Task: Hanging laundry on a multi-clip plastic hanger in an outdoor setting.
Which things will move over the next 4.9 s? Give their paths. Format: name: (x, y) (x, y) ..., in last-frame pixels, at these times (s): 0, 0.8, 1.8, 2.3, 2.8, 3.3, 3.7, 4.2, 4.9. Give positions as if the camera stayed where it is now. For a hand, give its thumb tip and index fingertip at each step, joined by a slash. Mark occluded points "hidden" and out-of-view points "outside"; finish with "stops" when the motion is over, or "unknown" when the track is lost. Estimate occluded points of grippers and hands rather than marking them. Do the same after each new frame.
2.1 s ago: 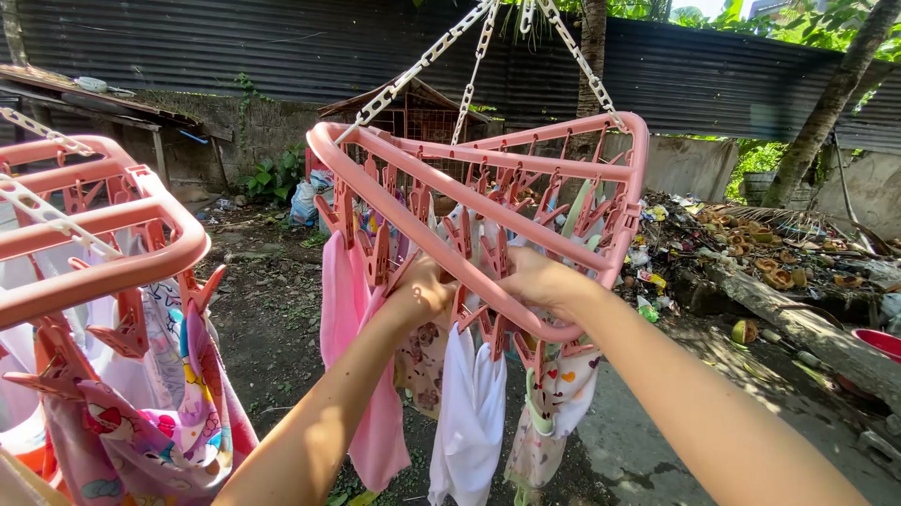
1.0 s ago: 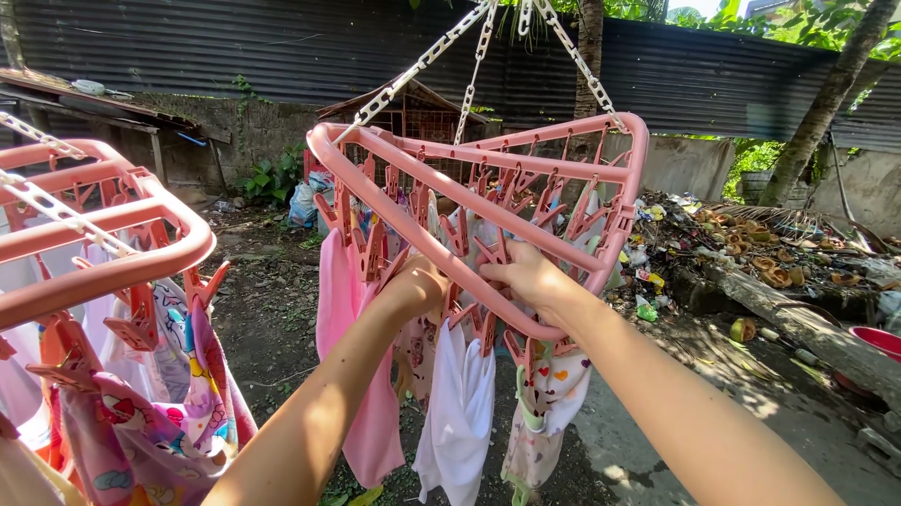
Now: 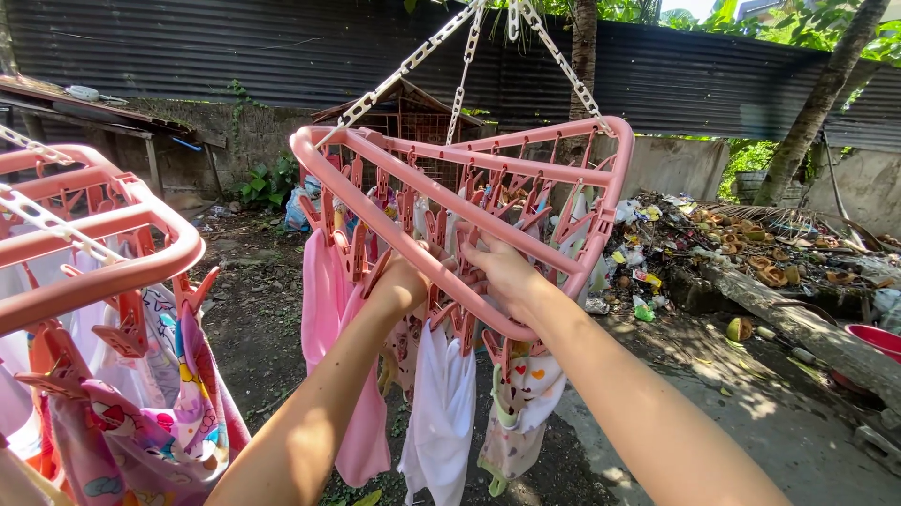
pink clip hanger with pink and white undershirts: (465, 205) (474, 205) (484, 207) (485, 207) (483, 210) (506, 205) (489, 197) (322, 214) (322, 214)
pink clip hanger with towel and colorful clothes: (68, 225) (68, 225) (68, 225) (68, 225) (68, 225) (68, 225) (68, 225) outside outside
left hand: (439, 261)/(443, 259) (439, 270)/(433, 269) (435, 274)/(438, 272) (454, 255)/(457, 254) (452, 344)/(462, 309) (398, 344)/(404, 327) (333, 390)/(343, 349) outside outside
right hand: (462, 246)/(454, 229) (463, 243)/(463, 229) (466, 237)/(464, 226) (472, 234)/(468, 225) (502, 282)/(496, 278) (519, 295)/(511, 264) (525, 289)/(517, 252) (283, 326)/(246, 283) outside

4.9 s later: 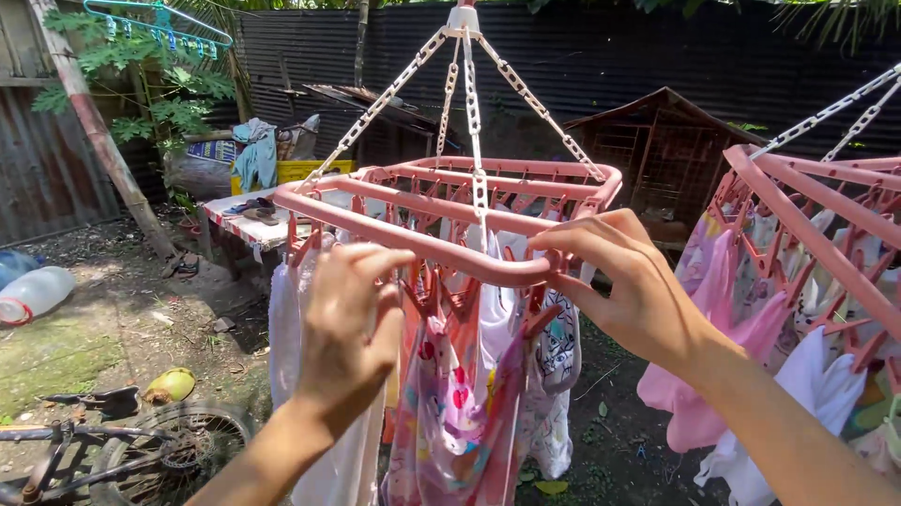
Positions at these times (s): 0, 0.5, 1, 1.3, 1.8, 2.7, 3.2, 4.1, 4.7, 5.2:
pink clip hanger with towel and colorful clothes: (458, 208) (506, 211) (503, 198) (526, 199) (515, 214) (519, 222) (521, 211) (532, 216) stops
orange patterned garment: hidden hidden (540, 340) (540, 340) (540, 340) (540, 340) (540, 340) (540, 340) (444, 390) (455, 351)
left hand: (390, 304)/(404, 258) (469, 329)/(451, 276) (569, 354)/(572, 307) (569, 364)/(552, 314) (411, 383)/(420, 377) (462, 309)/(460, 301) (470, 329)/(468, 325) (477, 293)/(470, 296) (430, 282)/(428, 280) (415, 273)/(411, 283)
right hand: (556, 285)/(536, 243) (659, 278)/(680, 234) (629, 284)/(618, 257) (647, 297)/(632, 275) (532, 341)/(521, 304) (569, 314)/(549, 285) (589, 387)/(564, 374) (487, 233)/(461, 235) (523, 231)/(485, 233) (464, 326)/(452, 298)

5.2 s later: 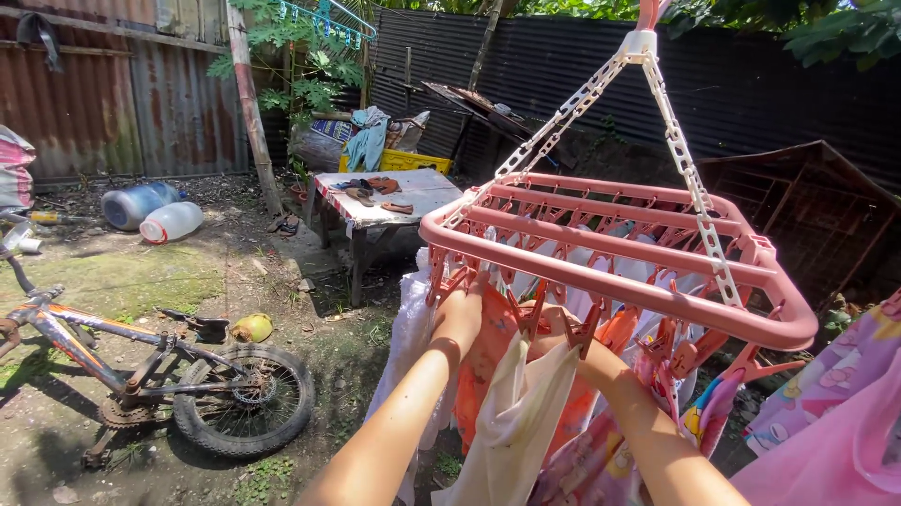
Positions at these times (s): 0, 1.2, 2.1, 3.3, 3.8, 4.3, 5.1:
pink clip hanger with towel and colorful clothes: (617, 246) (629, 251) (620, 248) (611, 248) (614, 252) (560, 231) (539, 214)
orange patterned garment: (504, 358) (475, 369) (477, 372) (533, 405) (500, 311) stops
left hand: (481, 276)/(475, 285) (484, 288)/(486, 293) (480, 271)/(472, 269) (433, 304)/(449, 295) (508, 289)/(493, 269) (502, 259)/(483, 237) (441, 206)/(466, 177)
right hand: (517, 340)/(512, 310) (518, 287)/(511, 252) (512, 249)/(500, 253) (536, 281)/(529, 292) (685, 365)/(663, 357) (637, 221)/(632, 205) (656, 248)/(680, 226)

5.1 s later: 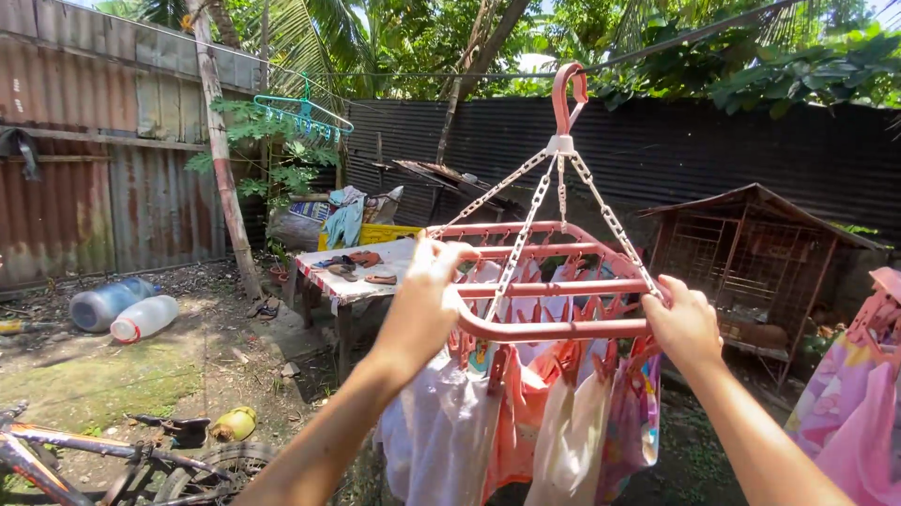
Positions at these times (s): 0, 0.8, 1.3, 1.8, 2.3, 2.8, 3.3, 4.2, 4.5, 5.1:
pink clip hanger with towel and colorful clothes: (535, 277) (558, 282) (515, 265) (524, 267) (526, 265) (494, 265) (502, 264) (529, 259) (524, 263) (531, 259)
white terry towel: (439, 433) (439, 433) (439, 433) (527, 480) outside (487, 462) (480, 462) (500, 463) (496, 452) (507, 469)
left hand: (448, 283)/(467, 254) (508, 326)/(504, 304) (471, 322)/(499, 299) (418, 418)/(424, 405) (387, 491)/(387, 474) outside/(482, 494) outside/(503, 503) outside outside/(463, 505) outside
right hand: (647, 296)/(665, 273) (660, 324)/(641, 309) (609, 354)/(599, 324) (631, 450)/(626, 440) (676, 453)/(666, 449) outside outside outside/(485, 490) (476, 498)/(494, 468) (488, 501)/(492, 479)

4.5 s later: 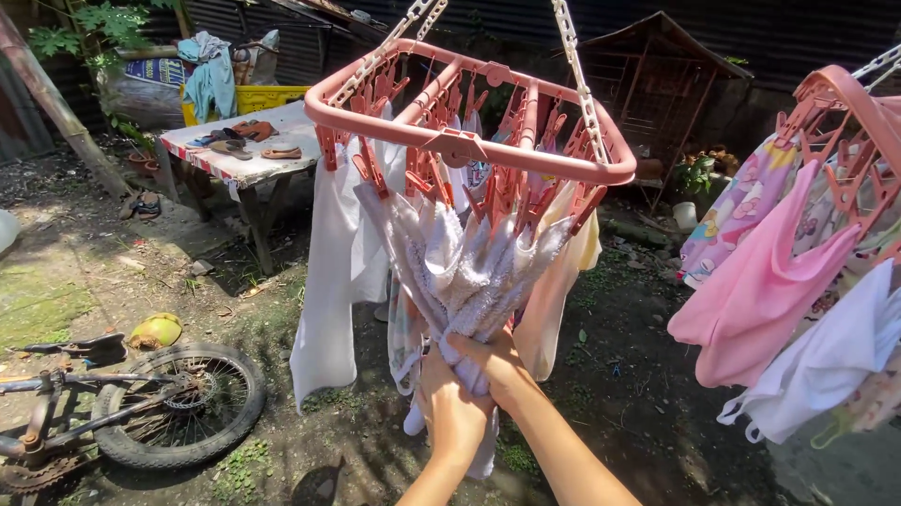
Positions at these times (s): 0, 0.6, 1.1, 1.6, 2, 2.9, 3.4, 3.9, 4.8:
pink clip hanger with towel and colorful clothes: (474, 110) (480, 106) (484, 105) (466, 102) (485, 82) (462, 96) (492, 104) (451, 127) (447, 124)
white terry towel: (467, 295) (477, 307) (492, 309) (482, 299) (489, 291) (481, 296) (494, 286) (487, 287) (492, 275)
left hand: (493, 379)/(444, 343) (493, 390)/(477, 358) (511, 373)/(501, 352) (504, 373)/(490, 342) (485, 383)/(474, 353) (499, 425)/(475, 406) (497, 424)/(496, 387) (506, 410)/(493, 372) (501, 397)/(490, 383)
right hand: (454, 335)/(463, 310) (465, 335)/(463, 319) (488, 328)/(484, 312) (460, 412)/(457, 394) (483, 380)/(474, 368) (457, 397)/(471, 356) (470, 365)/(470, 349) (476, 355)/(473, 346) (483, 344)/(479, 341)

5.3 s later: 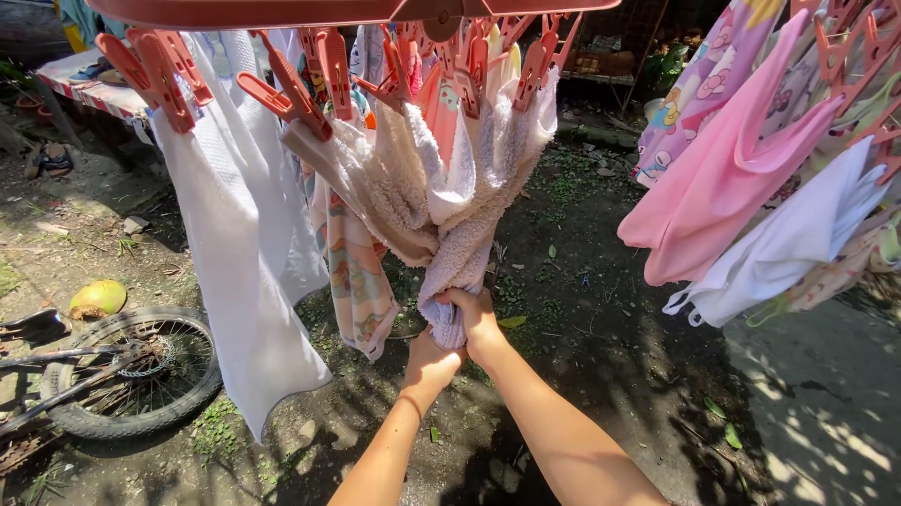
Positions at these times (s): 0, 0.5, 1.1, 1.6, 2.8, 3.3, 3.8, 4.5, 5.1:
pink clip hanger with towel and colorful clothes: (380, 14) (374, 16) (387, 18) outside outside outside outside outside outside
white terry towel: (450, 214) (440, 222) (453, 227) (433, 249) (426, 242) (424, 253) (474, 245) (505, 240) (505, 240)
white cloth with blue trim: (237, 253) (237, 253) (237, 253) (237, 253) (237, 253) (237, 253) (289, 240) (369, 249) (352, 264)
left hand: (467, 341)/(450, 329) (461, 349)/(448, 338) (471, 363)/(450, 338) (337, 343)/(332, 322) (277, 364)/(285, 347) (322, 401)/(336, 383) (368, 236)/(332, 201) (415, 314)/(419, 291) (305, 234)/(300, 217)
right hand: (444, 295)/(439, 287) (437, 299)/(440, 296) (442, 309)/(439, 302) (514, 283)/(499, 260) (581, 244)/(587, 214) (480, 192)/(476, 174) (566, 171)/(570, 149) (461, 271)/(463, 256) (398, 280)/(414, 235)

